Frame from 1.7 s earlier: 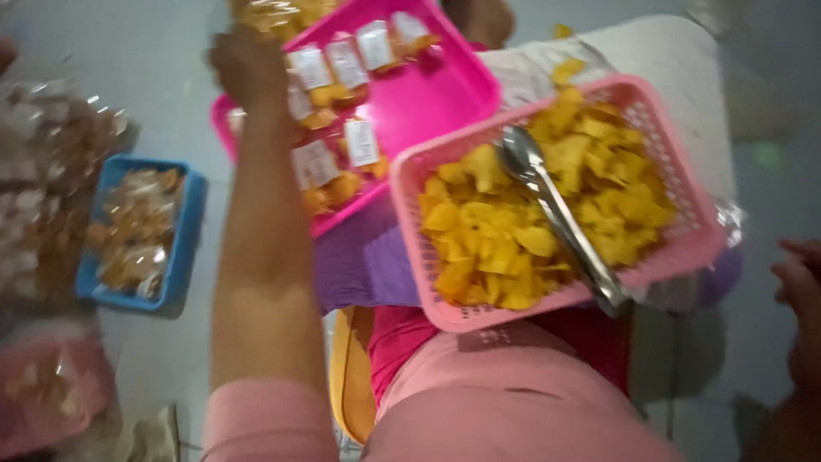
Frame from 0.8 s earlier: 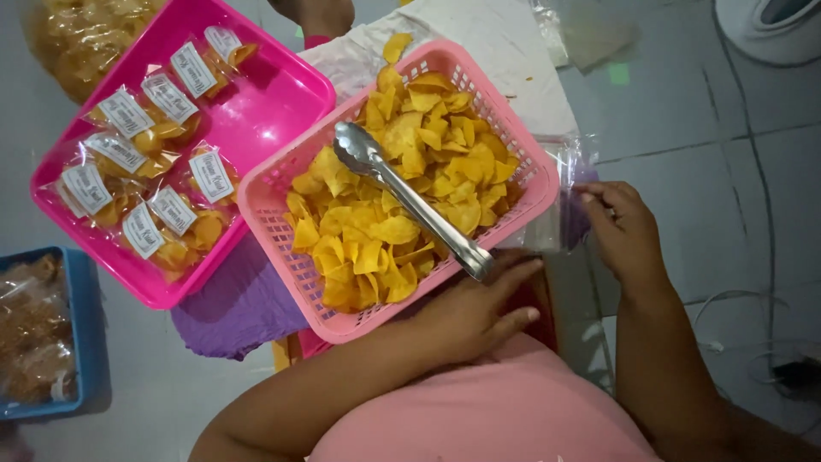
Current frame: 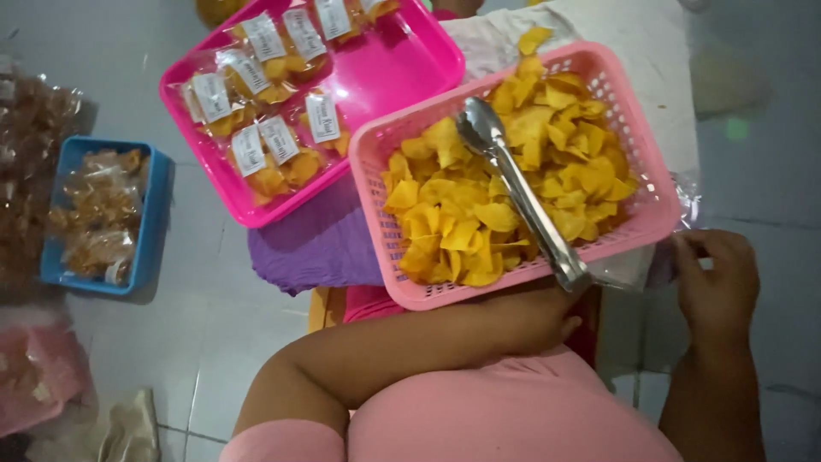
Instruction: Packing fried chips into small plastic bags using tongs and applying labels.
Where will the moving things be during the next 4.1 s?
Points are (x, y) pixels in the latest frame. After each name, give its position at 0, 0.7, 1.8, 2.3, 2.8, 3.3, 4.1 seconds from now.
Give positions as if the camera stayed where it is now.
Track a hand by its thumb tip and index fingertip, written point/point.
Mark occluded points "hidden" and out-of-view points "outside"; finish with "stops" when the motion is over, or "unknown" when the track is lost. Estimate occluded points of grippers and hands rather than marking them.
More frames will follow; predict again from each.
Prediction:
small clear plastic bag: hidden (701, 223) (506, 285) (509, 287) (506, 291) (506, 292) (501, 283)
left hand: (579, 324)/(595, 281) (577, 326)/(591, 279) (503, 303)/(493, 300) (497, 291)/(504, 284) (496, 296)/(482, 289) (481, 292)/(490, 283) (470, 282)/(472, 275)
right hand: (677, 244)/(677, 241) (723, 254)/(744, 241) (538, 316)/(574, 198) (531, 281)/(555, 211) (523, 306)/(527, 291) (537, 303)/(552, 278) (533, 306)/(549, 290)

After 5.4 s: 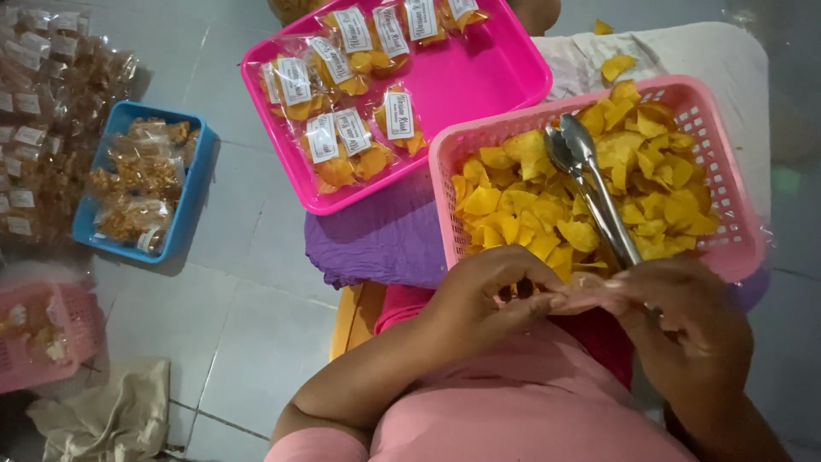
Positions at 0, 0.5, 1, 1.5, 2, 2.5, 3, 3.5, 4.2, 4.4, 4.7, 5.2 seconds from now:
small clear plastic bag: (580, 295) (575, 275) (569, 277) (568, 280) (581, 286) (564, 266) (553, 280) (546, 285) (541, 287) (520, 254) (510, 269) (472, 250)
left hand: (555, 297)/(561, 288) (546, 278)/(552, 269) (543, 279)/(555, 255) (539, 287)/(558, 280) (541, 288)/(549, 280) (518, 268)/(510, 269) (530, 278)/(531, 274) (515, 269)/(508, 270) (504, 259)/(500, 258) (455, 237)/(475, 212) (490, 274)/(477, 166) (428, 206)/(426, 183)
right hand: (606, 300)/(618, 285) (591, 317)/(603, 285) (592, 304)/(607, 288) (570, 330)/(579, 288) (589, 311)/(620, 297) (617, 284)/(647, 271) (577, 304)/(569, 290) (619, 310)/(581, 295) (587, 339)/(556, 316) (587, 330)/(569, 249) (554, 311)/(516, 297) (592, 299)/(576, 275)

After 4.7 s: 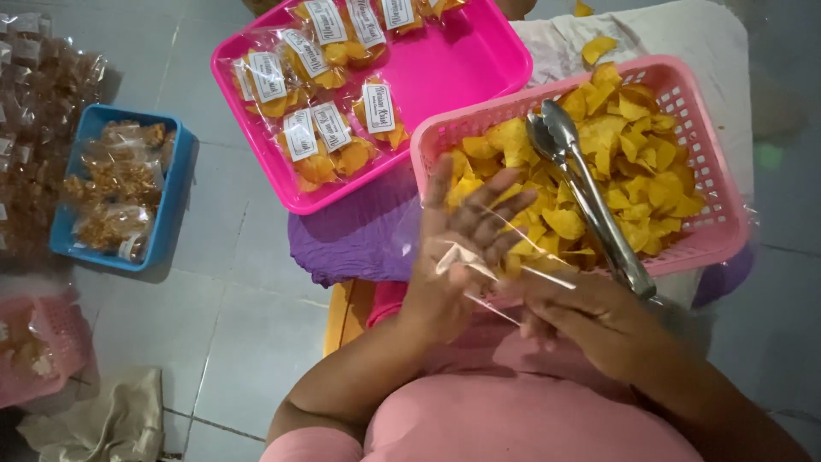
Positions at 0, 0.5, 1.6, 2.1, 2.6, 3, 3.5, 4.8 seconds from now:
metal tongs: (591, 198) (591, 198) (651, 272) (684, 254) (732, 243) (685, 248) (628, 237) (724, 280)
small clear plastic bag: (490, 263) (451, 245) (416, 227) (415, 227) (429, 204) (422, 200) (438, 205) (451, 189)
left hand: (466, 270)/(452, 160) (404, 203)/(402, 179) (369, 180)/(367, 157) (369, 180)/(373, 157) (359, 160)/(375, 132) (367, 164)/(379, 133) (413, 174)/(398, 137) (428, 175)/(460, 157)
right hand: (536, 303)/(498, 290) (573, 288)/(556, 265) (654, 321)/(683, 301) (685, 289)/(710, 283) (817, 269)/(820, 257) (761, 238)/(754, 253) (696, 236)/(703, 230) outside/(808, 345)

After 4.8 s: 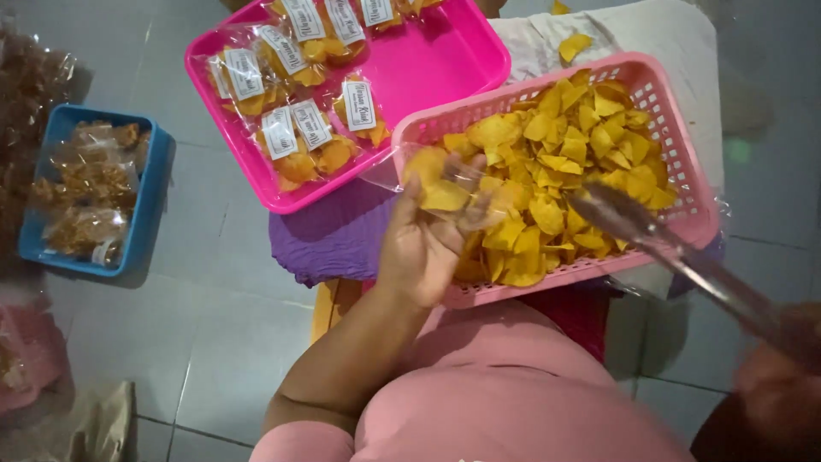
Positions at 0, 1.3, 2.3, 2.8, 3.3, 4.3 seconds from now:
metal tongs: (699, 269) (661, 241) (633, 250) (606, 261) (737, 266) hidden
left hand: (414, 173)/(445, 155) (416, 176)/(449, 146) (440, 185)/(467, 157) (437, 191)/(485, 154) (409, 182)/(425, 149) (410, 178)/(450, 154)
right hand: (805, 353)/(777, 329) (713, 282)/(735, 284) (694, 283)/(712, 282) (662, 281)/(679, 276) (773, 316)/(789, 305) unknown

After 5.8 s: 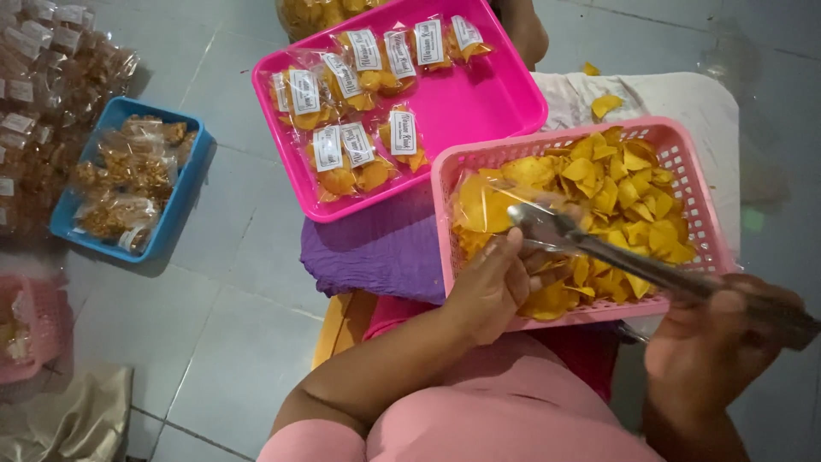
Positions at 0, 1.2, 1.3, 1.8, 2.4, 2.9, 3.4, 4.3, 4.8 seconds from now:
metal tongs: (657, 271) (735, 289) (713, 276) (704, 270) (722, 264) (693, 262) (693, 261) (658, 281) (740, 287)
small clear plastic bag: (503, 212) (463, 210) (455, 208) (444, 206) (455, 209) (455, 210) (476, 210) (493, 216) (461, 203)
left hand: (517, 227)/(553, 221) (436, 192)/(478, 174) (428, 195)/(459, 175) (394, 198)/(442, 168) (415, 195)/(459, 171) (413, 197)/(455, 170) (437, 196)/(475, 172) (464, 204)/(505, 191) (430, 195)/(472, 177)
right hand: (720, 293)/(740, 295) outside (816, 320)/outside (794, 301)/(777, 299) outside (797, 281)/(799, 272) (780, 277)/(798, 284) (759, 326)/(783, 329) outside

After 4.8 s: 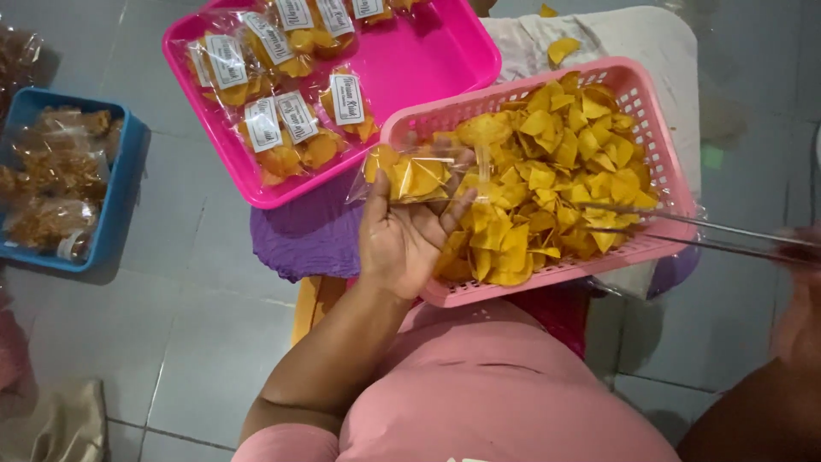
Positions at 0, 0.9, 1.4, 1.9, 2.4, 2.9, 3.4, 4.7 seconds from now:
metal tongs: (712, 234) (665, 201) (630, 177) (643, 185) (579, 205) stops
small clear plastic bag: (418, 175) (429, 174) (448, 176) (447, 170) (467, 181) (535, 165) (528, 181) (434, 174)
left hand: (383, 169)/(427, 144) (391, 168)/(432, 138) (419, 170)/(459, 145) (406, 166)/(453, 148) (433, 169)/(490, 152) (459, 216)/(521, 231) (488, 203)/(486, 157) (400, 192)/(405, 165)

